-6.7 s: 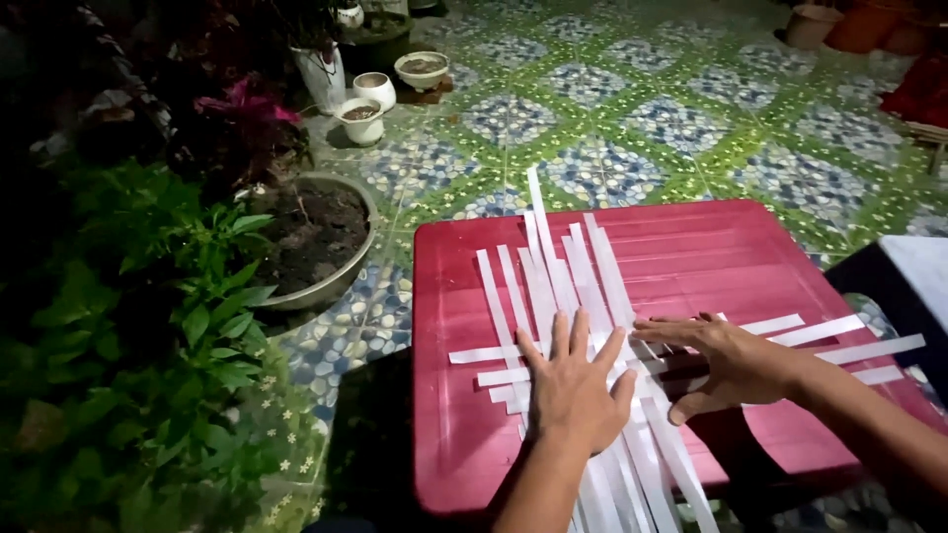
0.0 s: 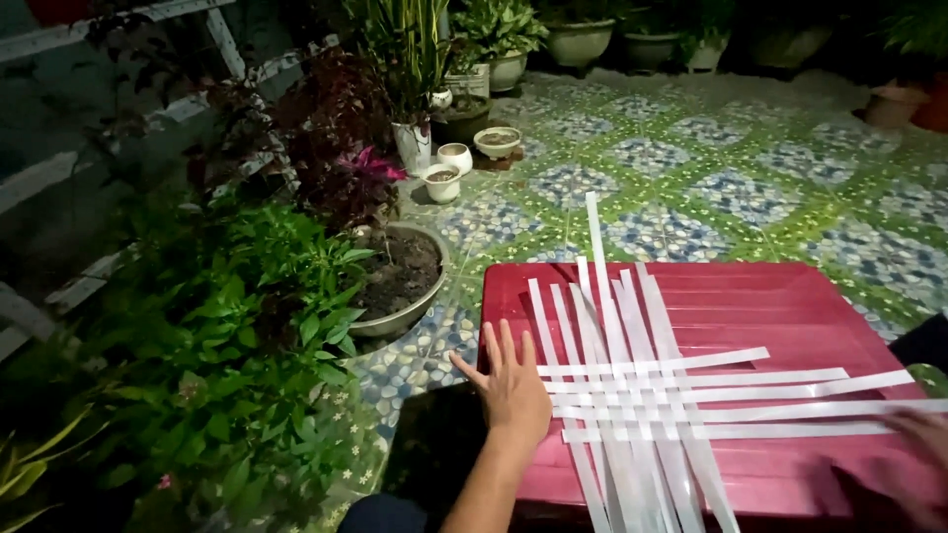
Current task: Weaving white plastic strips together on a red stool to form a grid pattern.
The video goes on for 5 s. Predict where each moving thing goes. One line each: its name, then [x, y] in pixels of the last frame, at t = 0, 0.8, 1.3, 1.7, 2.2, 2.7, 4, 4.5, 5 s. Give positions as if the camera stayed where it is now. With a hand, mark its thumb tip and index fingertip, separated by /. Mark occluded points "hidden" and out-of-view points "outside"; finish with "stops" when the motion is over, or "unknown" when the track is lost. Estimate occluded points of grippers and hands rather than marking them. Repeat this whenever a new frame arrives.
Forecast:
left hand: [518, 399]/[526, 331] [561, 378]/[532, 348] [558, 376]/[533, 347] [559, 377]/[543, 346] [566, 383]/[554, 350] [568, 396]/[562, 363] [547, 380]/[552, 370] stops
right hand: [828, 464]/[826, 412] [586, 470]/[557, 362] [601, 420]/[560, 368] [600, 436]/[561, 371] [597, 477]/[583, 356] [591, 479]/[578, 370] [631, 454]/[625, 346] [631, 454]/[615, 367] [627, 452]/[616, 371]

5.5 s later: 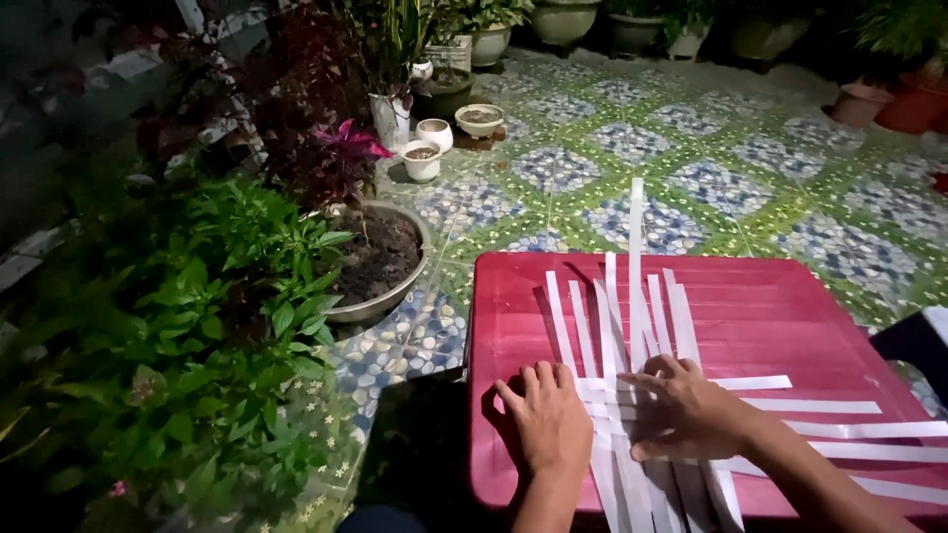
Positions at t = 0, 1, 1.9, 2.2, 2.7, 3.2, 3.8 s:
left hand: [565, 395]/[560, 373] [665, 457]/[622, 369] [649, 460]/[625, 387] [652, 460]/[624, 375] [651, 460]/[625, 376] stops
right hand: [635, 459]/[620, 376] [643, 446]/[646, 445] [676, 476]/[627, 355] [675, 475]/[625, 358] [682, 471]/[628, 360] [680, 473]/[633, 364] [672, 470]/[632, 368]

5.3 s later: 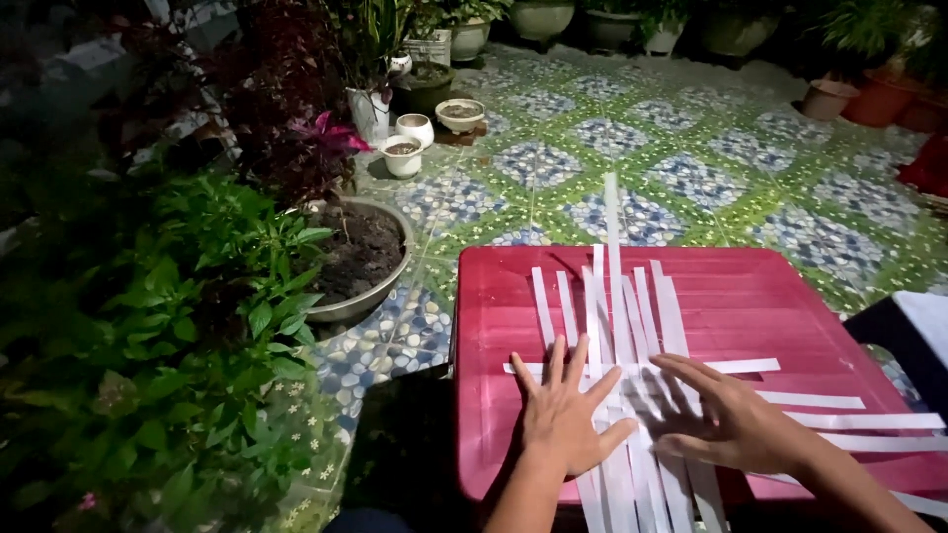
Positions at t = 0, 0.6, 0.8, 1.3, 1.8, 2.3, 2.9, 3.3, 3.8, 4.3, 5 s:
right hand: [666, 446]/[649, 360] [714, 481]/[698, 349] [717, 477]/[693, 359] [712, 472]/[691, 368] [712, 471]/[694, 389] [710, 461]/[705, 413] [711, 415]/[708, 410] [706, 416]/[696, 386] [716, 447]/[687, 388] [720, 437]/[686, 384] [709, 452]/[686, 385]

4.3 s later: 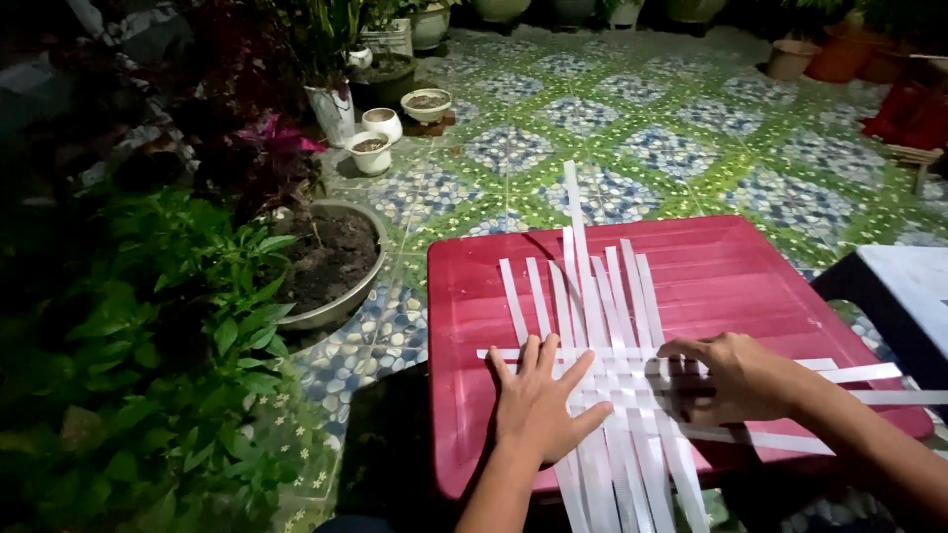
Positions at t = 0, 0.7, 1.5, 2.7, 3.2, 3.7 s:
left hand: [613, 402]/[593, 352] [613, 402]/[593, 352] [614, 401]/[592, 351] [613, 398]/[592, 349] [564, 366]/[550, 330] [350, 374]/[347, 360]
right hand: [696, 408]/[660, 359] [685, 424]/[658, 361] [689, 431]/[662, 365] [692, 425]/[671, 345] [785, 428]/[816, 372] [808, 487]/[849, 446]

